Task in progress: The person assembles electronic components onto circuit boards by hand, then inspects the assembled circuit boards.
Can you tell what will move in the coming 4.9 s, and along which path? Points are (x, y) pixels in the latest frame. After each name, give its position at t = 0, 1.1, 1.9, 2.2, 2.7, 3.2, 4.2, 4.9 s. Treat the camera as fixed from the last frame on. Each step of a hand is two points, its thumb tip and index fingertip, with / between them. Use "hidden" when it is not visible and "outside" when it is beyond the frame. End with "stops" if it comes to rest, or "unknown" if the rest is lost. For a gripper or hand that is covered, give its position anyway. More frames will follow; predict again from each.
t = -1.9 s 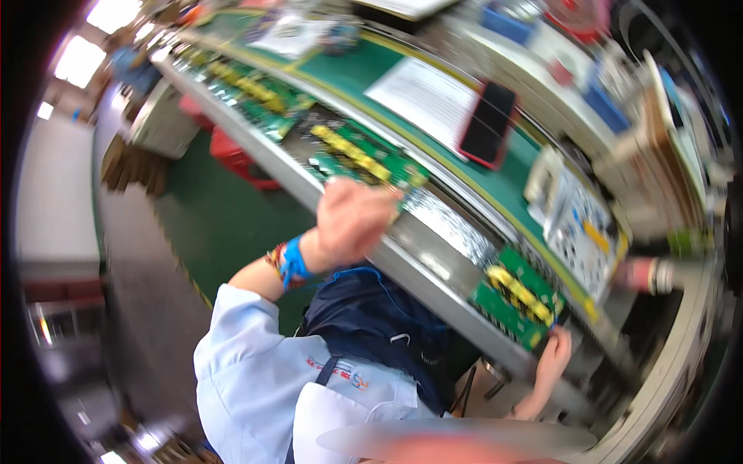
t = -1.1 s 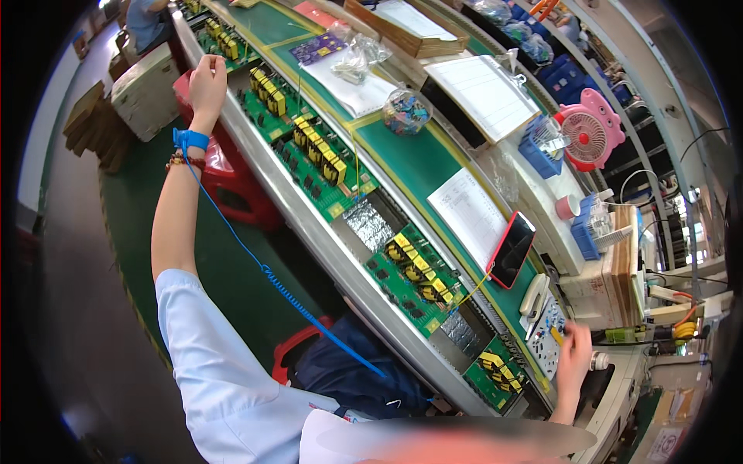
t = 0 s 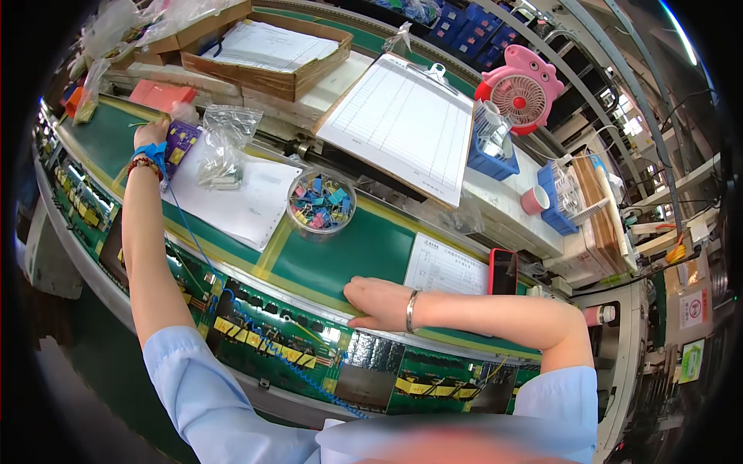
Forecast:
yellow wire with ring terminal: hidden hidden (527, 377) (510, 419) (511, 413) (526, 374) (535, 385) (585, 389)
left hand: (161, 129)/(164, 118) (146, 82)/(151, 70) (523, 451)/(543, 446) (526, 441)/(543, 441) (522, 437)/(539, 434) (504, 434)/(520, 429) (503, 429)/(519, 420) (507, 426)/(516, 420)
right hand: (350, 324)/(359, 303) (327, 309)/(333, 284) (555, 417)/(548, 407) (545, 431)/(547, 424) (553, 419)/(552, 415) (558, 382)/(559, 377) (553, 407)/(559, 400) (513, 395)/(512, 380)

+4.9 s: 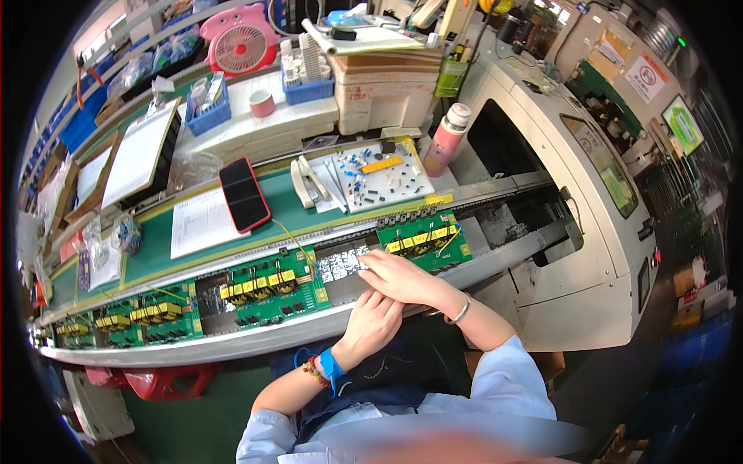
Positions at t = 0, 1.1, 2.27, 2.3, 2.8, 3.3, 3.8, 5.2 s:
green circuit board with yellow transformers: (424, 241) (477, 231) (510, 215) (512, 215) (538, 206) (539, 198) stops
green circuit board with yellow transformers: (269, 290) (269, 290) (269, 290) (269, 290) (269, 290) (269, 290) (269, 290) (320, 274)
left hand: (397, 314)/(400, 302) (336, 316)/(344, 309) (333, 322)/(344, 314) (333, 323)/(344, 315) (336, 325)/(346, 319) (350, 332)/(356, 321) (352, 334)/(356, 324) (315, 319)/(314, 303)
right hand: (362, 274)/(358, 259) (401, 254)/(417, 247) (455, 228)/(461, 227) (458, 227)/(464, 227) (499, 213)/(504, 216) (499, 193)/(500, 191) (407, 215)/(408, 207) (389, 279)/(379, 286)

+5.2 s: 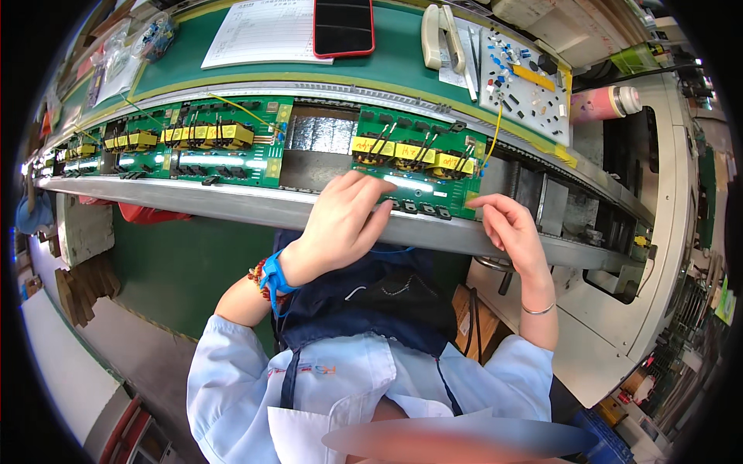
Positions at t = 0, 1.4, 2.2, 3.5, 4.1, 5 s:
green circuit board with yellow transformers: (418, 160) (488, 185) stops
left hand: (380, 209)/(390, 191) (389, 252)/(403, 239) (377, 246)/(389, 233) (418, 137)/(431, 116) (450, 153)/(457, 127) (451, 166)/(426, 165)
right hand: (485, 208)/(468, 207) (457, 232)/(457, 218) (523, 165)/(530, 143) (536, 161)/(521, 145) (534, 153)/(514, 135) (481, 217)/(482, 200)

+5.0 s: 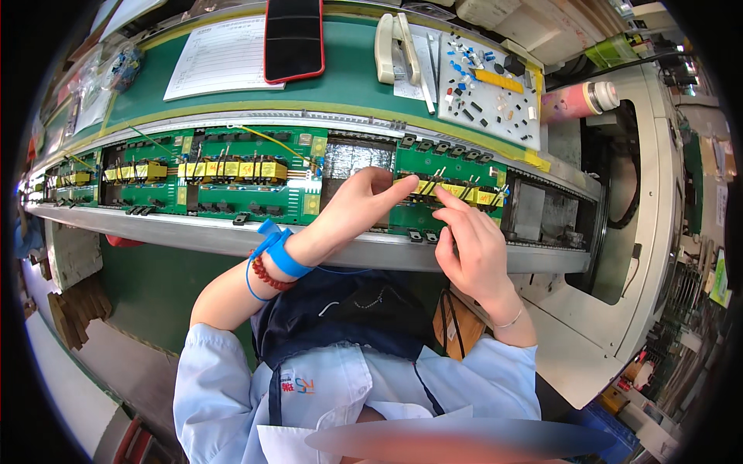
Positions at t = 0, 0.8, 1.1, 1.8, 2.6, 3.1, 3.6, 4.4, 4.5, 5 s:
green circuit board with yellow transformers: (450, 191) (450, 191) (450, 191) (450, 191) (450, 191) (450, 191) (450, 191) (450, 191) (450, 191) (502, 203)
left hand: (413, 182)/(392, 181) (428, 187)/(404, 199) (420, 195)/(402, 196) (425, 268)/(438, 246) (463, 241)/(461, 238) (469, 243)/(483, 232) (491, 244)/(498, 237) (501, 247)/(513, 234) (489, 259)/(506, 245) (375, 262)/(395, 257)
right hand: (445, 232)/(444, 216) (441, 241)/(444, 226) (459, 238)/(458, 223) (489, 237)/(490, 227) (479, 236)/(487, 230) (506, 244)/(514, 220) (515, 235)/(524, 213) (524, 232)/(532, 213) (530, 234)/(537, 214) (406, 234)/(425, 198)

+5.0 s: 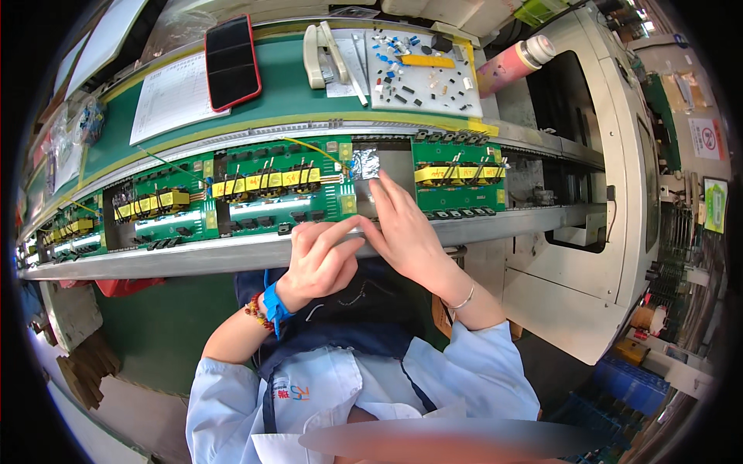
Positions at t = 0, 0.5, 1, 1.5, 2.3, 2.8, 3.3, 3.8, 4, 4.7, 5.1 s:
green circuit board with yellow transformers: (459, 174) (466, 172) (509, 168) (538, 169) (579, 176) (579, 176) (579, 176) (579, 176) (579, 176) hidden hidden
green circuit board with yellow transformers: (282, 182) (282, 182) (282, 182) (282, 182) (282, 182) (316, 174) (316, 176) (327, 176) (336, 174) stops
left hand: (342, 248)/(356, 238) (344, 258)/(355, 251) (345, 267)/(354, 259) (347, 266)/(355, 261) (365, 243)/(365, 213) (361, 258)/(365, 233) (361, 244)/(361, 222) (324, 243)/(329, 220) (315, 263)/(323, 239) (289, 230)/(289, 204) (332, 145)/(339, 145)
right hand: (367, 219)/(377, 183) (387, 207)/(416, 179) (459, 189)/(480, 173) (504, 183)/(514, 175) (539, 154)/(539, 149) (435, 141)/(441, 135) (393, 206)/(372, 208) (413, 208)/(394, 207) (408, 215)/(396, 208) (420, 167)/(411, 154) (397, 131)/(368, 140)

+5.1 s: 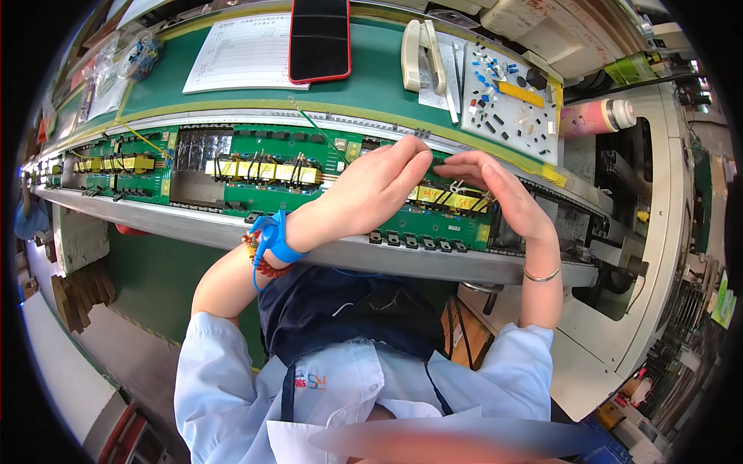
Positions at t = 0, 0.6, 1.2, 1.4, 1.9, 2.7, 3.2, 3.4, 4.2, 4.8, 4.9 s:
left hand: (421, 158)/(424, 157) (392, 175)/(408, 144) (446, 181)/(455, 152) (449, 184)/(455, 155) (407, 251)/(396, 246) (440, 193)/(417, 187) (448, 196)/(424, 208) (451, 200)/(427, 211) (466, 261)/(482, 238) (477, 254)/(478, 248) (477, 255)/(478, 251)
right hand: (488, 164)/(452, 160) (512, 183)/(502, 160) (501, 180)/(487, 150) (498, 179)/(487, 153) (530, 221)/(517, 212) (468, 244)/(464, 232) (464, 249)/(465, 239) (462, 255)/(465, 245) (511, 248)/(518, 220) (501, 243)/(508, 221) (503, 244)/(509, 224)

